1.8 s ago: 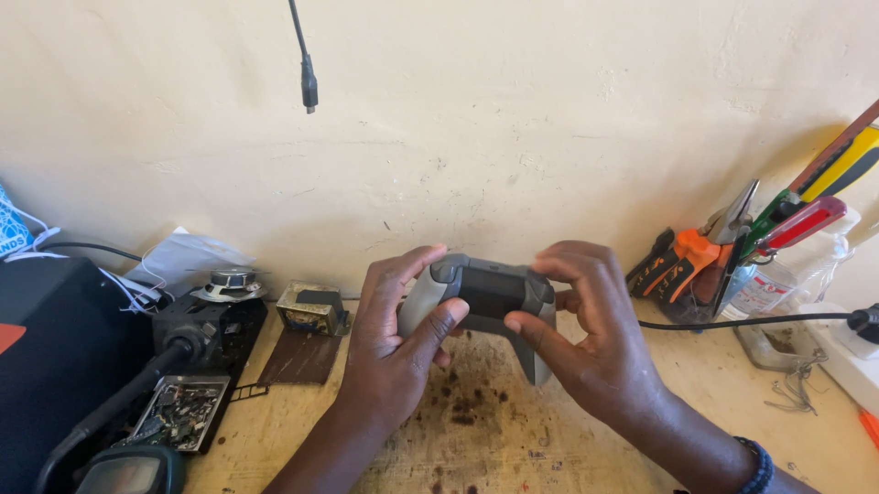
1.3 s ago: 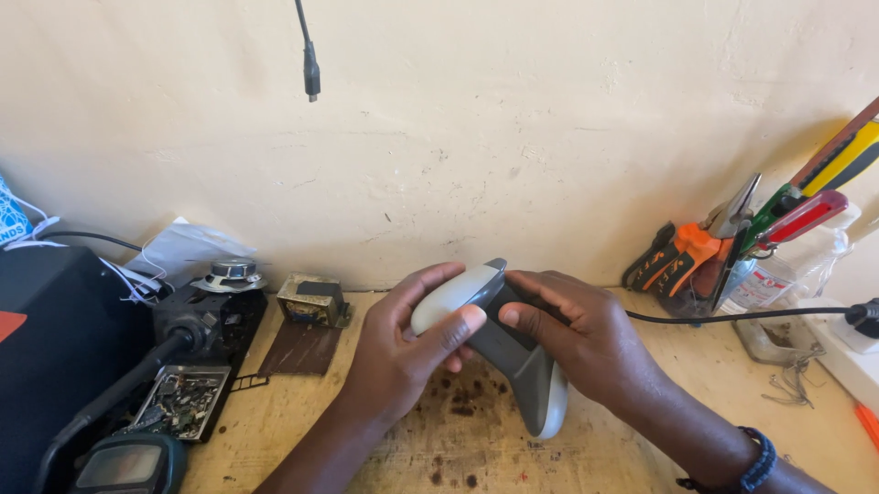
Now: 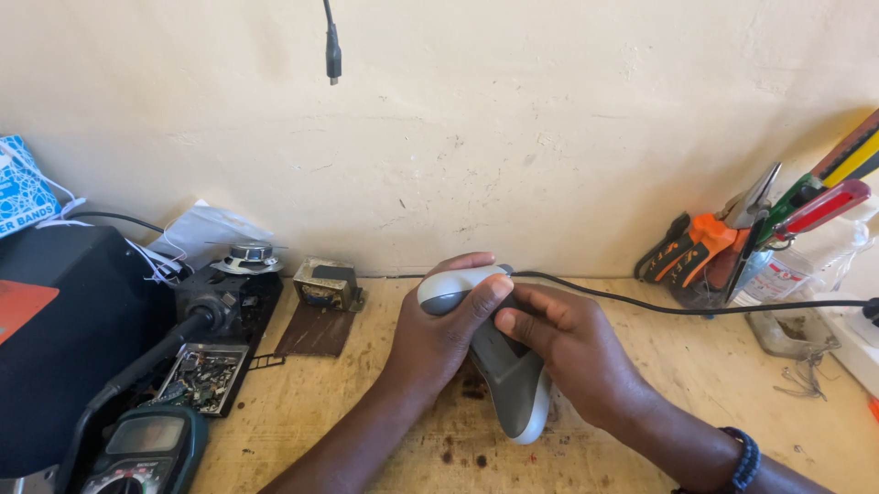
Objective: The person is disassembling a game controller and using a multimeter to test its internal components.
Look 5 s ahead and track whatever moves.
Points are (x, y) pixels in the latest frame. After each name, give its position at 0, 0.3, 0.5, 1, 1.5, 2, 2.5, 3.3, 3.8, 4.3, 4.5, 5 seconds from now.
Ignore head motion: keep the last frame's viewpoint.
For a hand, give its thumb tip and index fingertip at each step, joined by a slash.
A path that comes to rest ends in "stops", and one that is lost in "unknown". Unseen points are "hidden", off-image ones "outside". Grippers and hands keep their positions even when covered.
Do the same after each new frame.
gray and white game controller: (497, 349) (489, 333) (496, 327) (481, 315) (473, 314) (473, 328) (470, 329) (477, 333) (470, 328) stops
black battery cover: (507, 343) (501, 320) (508, 307) (494, 290) (527, 279) (551, 317) (537, 317) stops
metal tweezers: hidden hidden hidden hidden hidden hidden hidden hidden (594, 274) (563, 241) (547, 250) (545, 256)
black battery pack: hidden hidden hidden hidden (485, 300) (491, 321) (489, 323) (497, 328) (488, 320) (482, 305) stops
left hand: (503, 281)/(498, 261) (495, 257)/(494, 259) (510, 256)/(507, 261) (500, 233)/(495, 232) (480, 225)/(481, 230) (478, 236)/(505, 245) (488, 246)/(498, 261) (499, 254)/(512, 271) (491, 246)/(498, 250) (480, 239)/(482, 244) (484, 242)/(482, 249) (489, 245)/(483, 251)
right hand: (500, 316)/(478, 294) (493, 307)/(472, 293) (487, 314)/(482, 306) (468, 289)/(481, 277) (500, 286)/(515, 245) (522, 309)/(518, 288) (615, 227)/(617, 249) (804, 171)/(797, 177) (601, 259)/(598, 248) (534, 266)/(543, 253) (526, 261)/(539, 256) (522, 268)/(541, 258)

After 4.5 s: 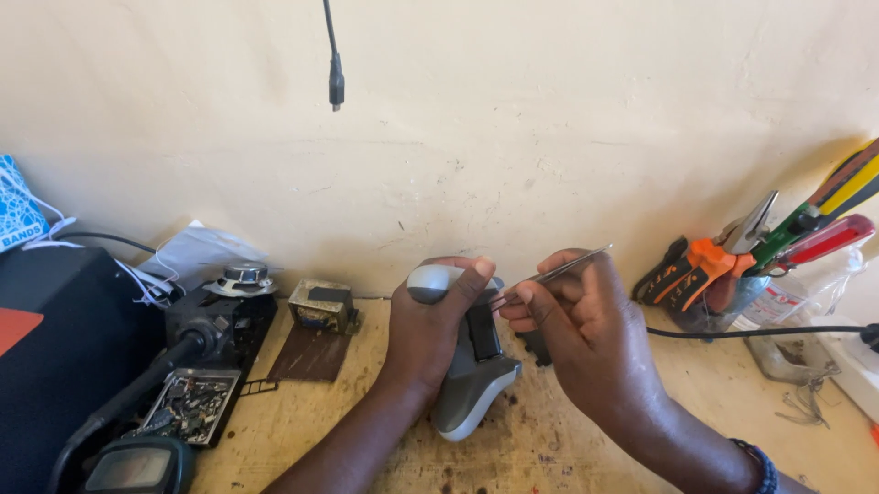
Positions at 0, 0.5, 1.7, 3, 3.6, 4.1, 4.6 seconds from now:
metal tweezers: (549, 276) (547, 282) (549, 285) (551, 285) (563, 272) (554, 295) (561, 263)
black battery pack: (482, 332) (485, 335) (484, 337) (489, 342) (489, 341) (488, 340) (496, 345)
left hand: (485, 267)/(482, 272) (490, 270)/(484, 275) (497, 271)/(480, 276) (502, 276)/(488, 277) (502, 280)/(489, 280) (500, 278)/(488, 277) (510, 288)/(498, 281)
right hand: (528, 287)/(540, 281) (524, 294)/(543, 283) (519, 298)/(525, 299) (521, 295)/(514, 302) (530, 284)/(524, 293) (522, 299)/(509, 312) (527, 274)/(516, 299)

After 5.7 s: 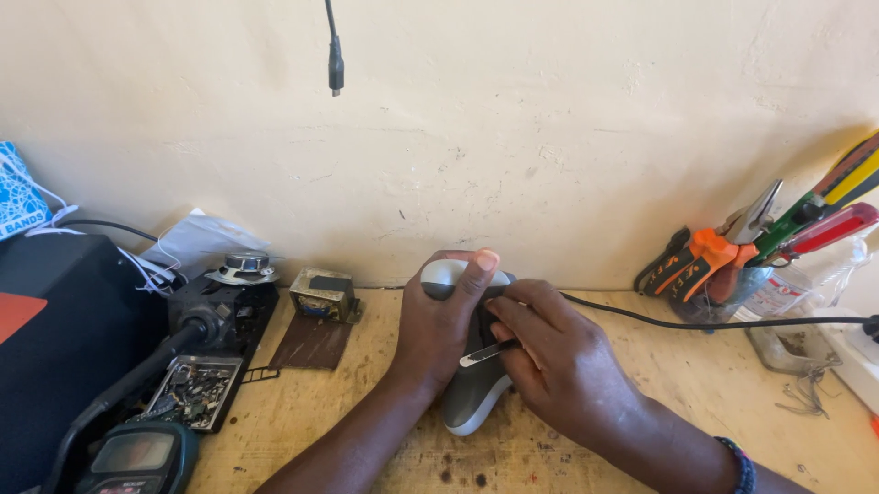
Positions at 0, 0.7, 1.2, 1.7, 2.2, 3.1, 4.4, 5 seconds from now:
gray and white game controller: (477, 343) (476, 346) (477, 347) (479, 341) (463, 340) (460, 335) (472, 341) (472, 340)
metal tweezers: (505, 346) (496, 348) (495, 355) (537, 349) (616, 305) (578, 337) (555, 293) (556, 298)
left hand: (489, 257)/(489, 270) (491, 254)/(492, 273) (489, 253)/(484, 297) (476, 251)/(496, 267) (452, 239)/(495, 259) (468, 244)/(480, 255) (496, 257)/(479, 261) (493, 255)/(480, 262)
right hand: (507, 328)/(485, 299) (502, 333)/(481, 308) (495, 332)/(486, 317) (514, 311)/(539, 350) (622, 261)/(553, 295) (524, 333)/(528, 329) (508, 304)/(497, 296) (511, 301)/(495, 293)

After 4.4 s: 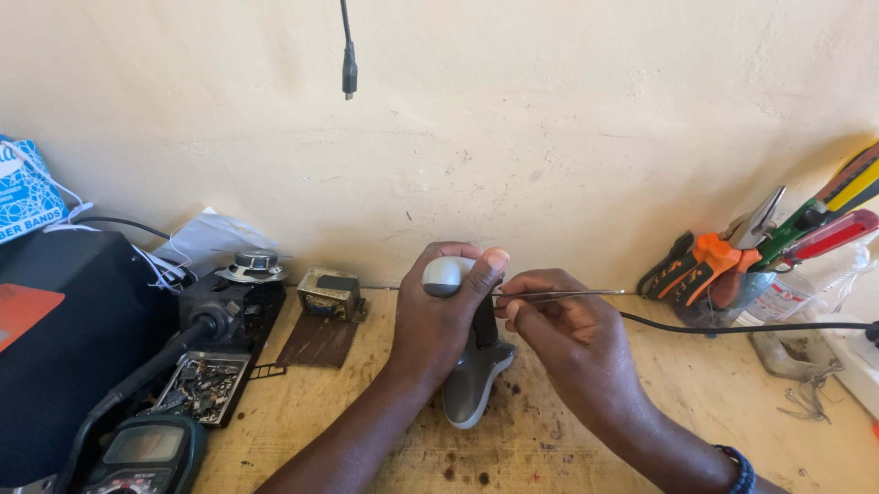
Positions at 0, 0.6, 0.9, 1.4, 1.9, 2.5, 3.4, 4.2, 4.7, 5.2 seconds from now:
metal tweezers: (558, 294) (558, 299) (553, 306) (560, 289) (554, 306) (569, 284) (562, 286) (572, 296) (566, 297) (578, 269)
black battery pack: (485, 324) (485, 322) (484, 323) (486, 323) (484, 324) (487, 319) (491, 326) (491, 322) (491, 326) (501, 336)
left hand: (500, 258)/(484, 262) (497, 256)/(485, 262) (496, 255)/(483, 260) (496, 256)/(485, 260) (492, 254)/(482, 260) (493, 253)/(484, 261) (502, 259)/(487, 267) (495, 257)/(487, 263) (499, 259)/(491, 265) (522, 278)/(507, 273)
right hand: (512, 304)/(500, 297) (515, 301)/(498, 294) (508, 303)/(491, 294) (518, 297)/(503, 291) (508, 305)/(490, 296) (524, 296)/(504, 294) (519, 303)/(499, 301) (523, 304)/(506, 302) (514, 302)/(501, 304) (528, 303)/(520, 316)

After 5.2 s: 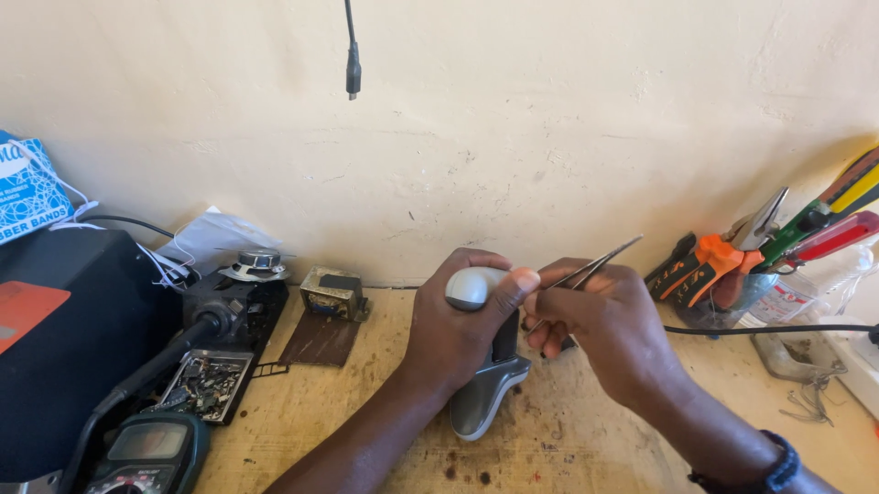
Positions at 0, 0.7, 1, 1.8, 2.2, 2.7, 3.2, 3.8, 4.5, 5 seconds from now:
gray and white game controller: (492, 350) (487, 346) (487, 347) (488, 348) (488, 348) (492, 350) (492, 353) (494, 352) (462, 344) (460, 365)
metal tweezers: (582, 270) (582, 310) (578, 318) (588, 306) (585, 315) (583, 311) (586, 304) (578, 295) (614, 299) (629, 319)
black battery pack: (505, 336) (499, 331) (497, 332) (501, 333) (500, 333) (503, 335) (503, 338) (504, 337) (473, 341) (468, 362)
left hand: (527, 279)/(511, 274) (510, 266)/(499, 270) (509, 265)/(498, 270) (513, 271)/(502, 271) (509, 270)/(499, 272) (518, 274)/(503, 273) (521, 280)/(505, 272) (518, 278)/(509, 275) (428, 231)/(503, 284) (421, 240)/(517, 305)
right hand: (532, 304)/(524, 317) (524, 312)/(513, 309) (522, 315)/(509, 310) (525, 308)/(512, 306) (530, 311)/(514, 301) (528, 314)/(514, 310) (529, 315)/(508, 305) (538, 309)/(523, 312) (543, 318)/(560, 300) (546, 342)/(562, 319)

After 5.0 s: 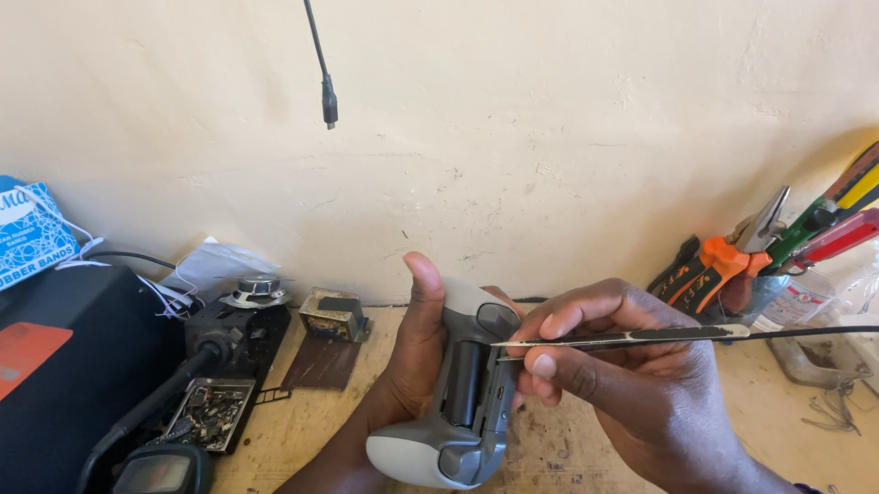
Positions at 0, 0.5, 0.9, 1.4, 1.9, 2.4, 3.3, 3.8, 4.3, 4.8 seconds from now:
gray and white game controller: (457, 387) (466, 375) (486, 371) (488, 372) (490, 373) (489, 350) (496, 351) (480, 343) stops
metal tweezers: (621, 338) (602, 349) (604, 319) (594, 312) (587, 309) (635, 266) (522, 308) (557, 305) (611, 326) (624, 331)
black battery pack: (466, 383) (481, 373) (501, 365) (500, 363) (502, 365) (506, 339) (509, 331) (519, 324) (544, 321) (549, 321)
left hand: (413, 261)/(514, 322) (433, 262)/(520, 315) (475, 283)/(543, 324) (498, 288)/(535, 317) (505, 289)/(532, 317) (499, 274)/(505, 281) (512, 279)/(486, 272) (484, 262)/(469, 267) (485, 266)/(476, 272) (489, 267)/(479, 269)
right hand: (537, 364)/(553, 339) (519, 362)/(529, 353) (538, 341)/(542, 321) (538, 332)/(541, 316) (542, 319)/(541, 313) (605, 248)/(600, 287) (498, 328)/(507, 314) (500, 343)/(518, 313) (522, 346)/(551, 318) (528, 345)/(556, 319)

